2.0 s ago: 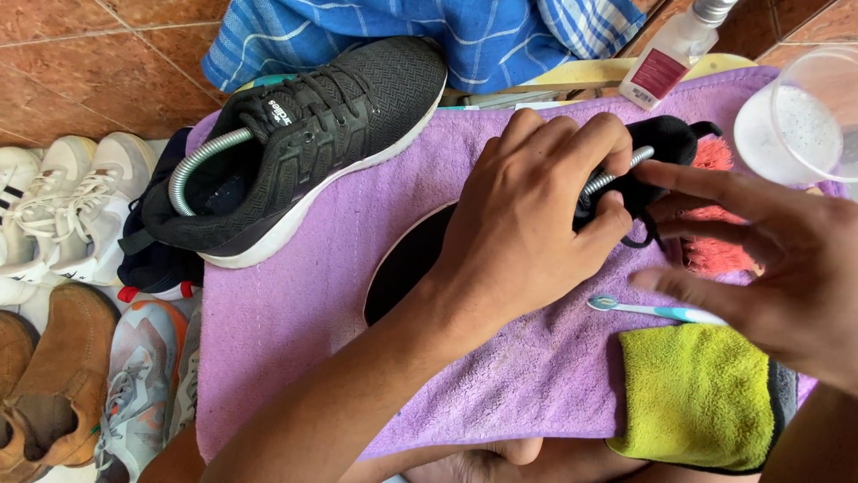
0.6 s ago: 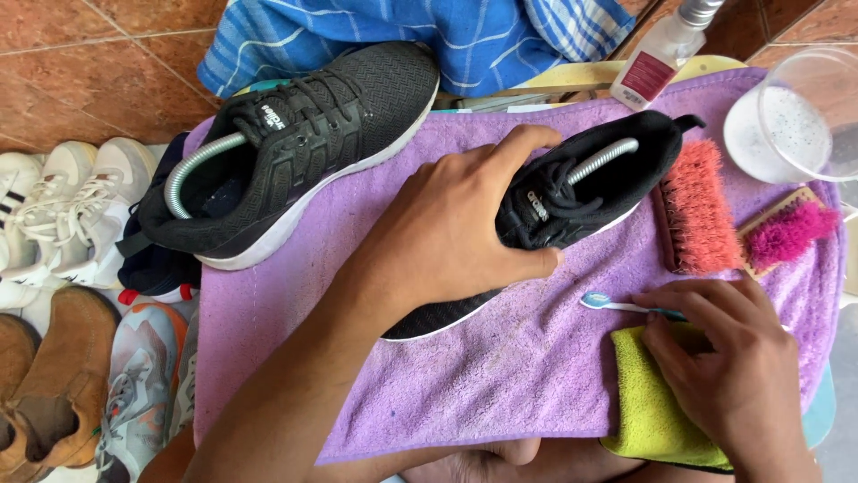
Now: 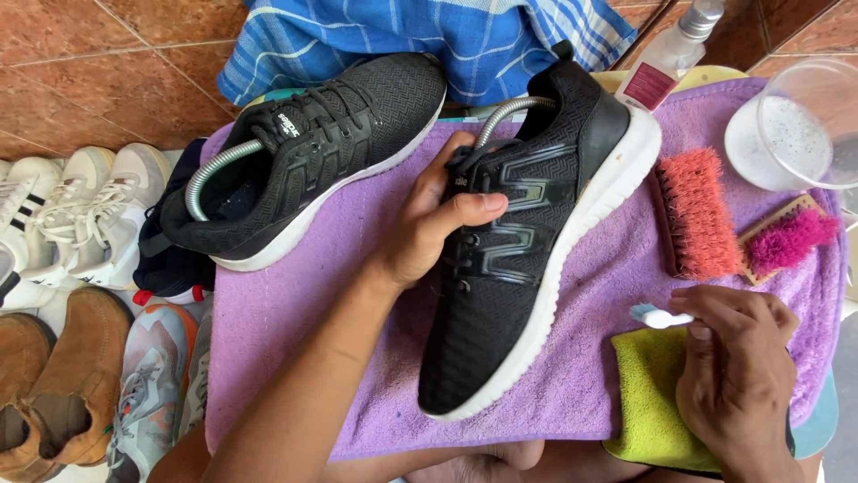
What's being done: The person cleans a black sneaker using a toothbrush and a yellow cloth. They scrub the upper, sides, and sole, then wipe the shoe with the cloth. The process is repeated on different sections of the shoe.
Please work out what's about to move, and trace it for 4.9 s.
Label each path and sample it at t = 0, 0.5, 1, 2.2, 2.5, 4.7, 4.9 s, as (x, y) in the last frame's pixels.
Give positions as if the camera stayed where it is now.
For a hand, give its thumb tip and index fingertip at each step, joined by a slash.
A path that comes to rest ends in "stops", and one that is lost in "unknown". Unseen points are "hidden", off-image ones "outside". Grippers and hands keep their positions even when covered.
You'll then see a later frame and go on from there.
black sneaker with white sole: (534, 241) (538, 254) (542, 254) (540, 256) (545, 260) (550, 241) (555, 231)
blue and white toothbrush: (681, 318) (618, 316) (621, 325) (601, 352) (619, 327) hidden hidden
left hand: (494, 204)/(483, 184) (514, 216)/(480, 206) (519, 219)/(489, 206) (515, 223)/(488, 209) (526, 225)/(511, 207) (463, 179)/(515, 176) (465, 183)/(479, 188)
right hand: (703, 318)/(685, 311) (584, 351)/(603, 331) (577, 356)/(604, 338) (563, 382)/(582, 357) (557, 360)/(603, 347) unknown

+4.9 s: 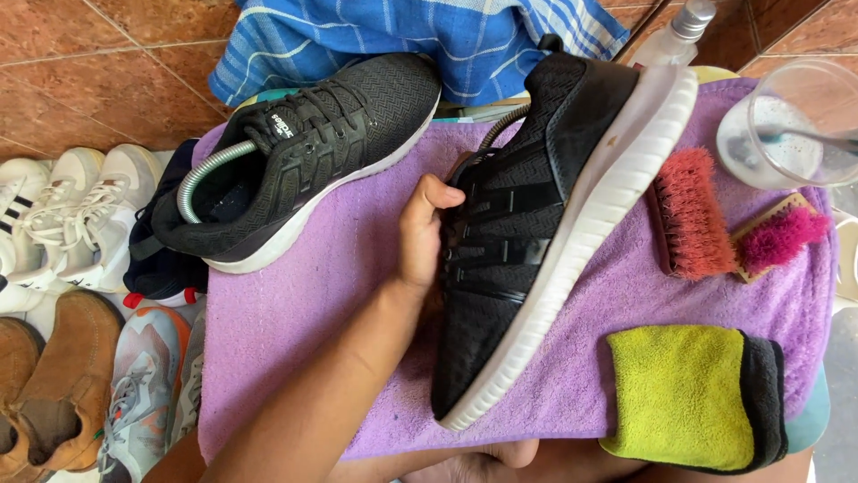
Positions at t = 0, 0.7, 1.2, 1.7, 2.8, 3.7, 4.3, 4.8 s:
black sneaker with white sole: (550, 231) (539, 205) (490, 208) (493, 208) (493, 220) (481, 211) stops
blue and white toothbrush: hidden hidden (650, 316) (638, 310) (572, 330) (647, 317) (642, 322) (603, 356)
left hand: (459, 183)/(473, 188) (471, 161)/(494, 152) (436, 161)/(454, 154) (413, 141)/(443, 137) (415, 165)/(473, 131) (432, 170)/(448, 125) stops

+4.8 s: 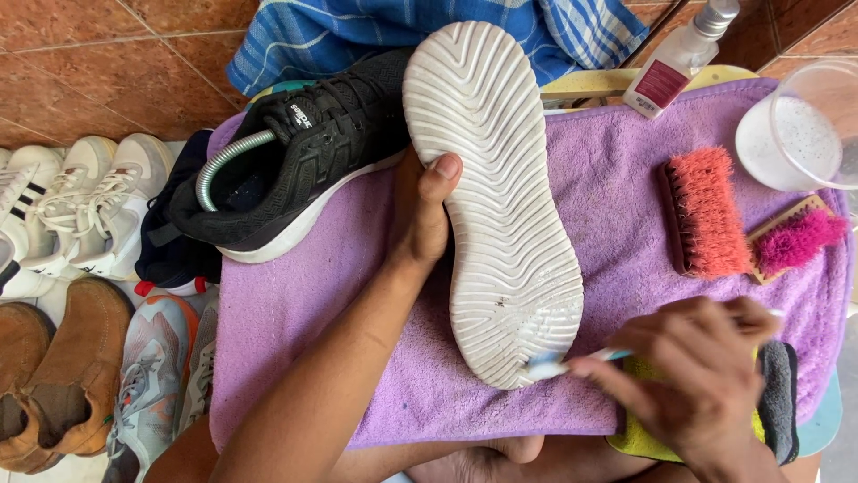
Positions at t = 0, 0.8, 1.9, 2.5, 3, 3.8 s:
blue and white toothbrush: (614, 354) (660, 324) (572, 351) (596, 365) (616, 359) (631, 339)
right hand: (574, 369)/(624, 354) (626, 329)/(669, 318) (518, 363)/(566, 350) (555, 381)/(595, 361) (575, 365)/(616, 351) (584, 339)/(640, 333)

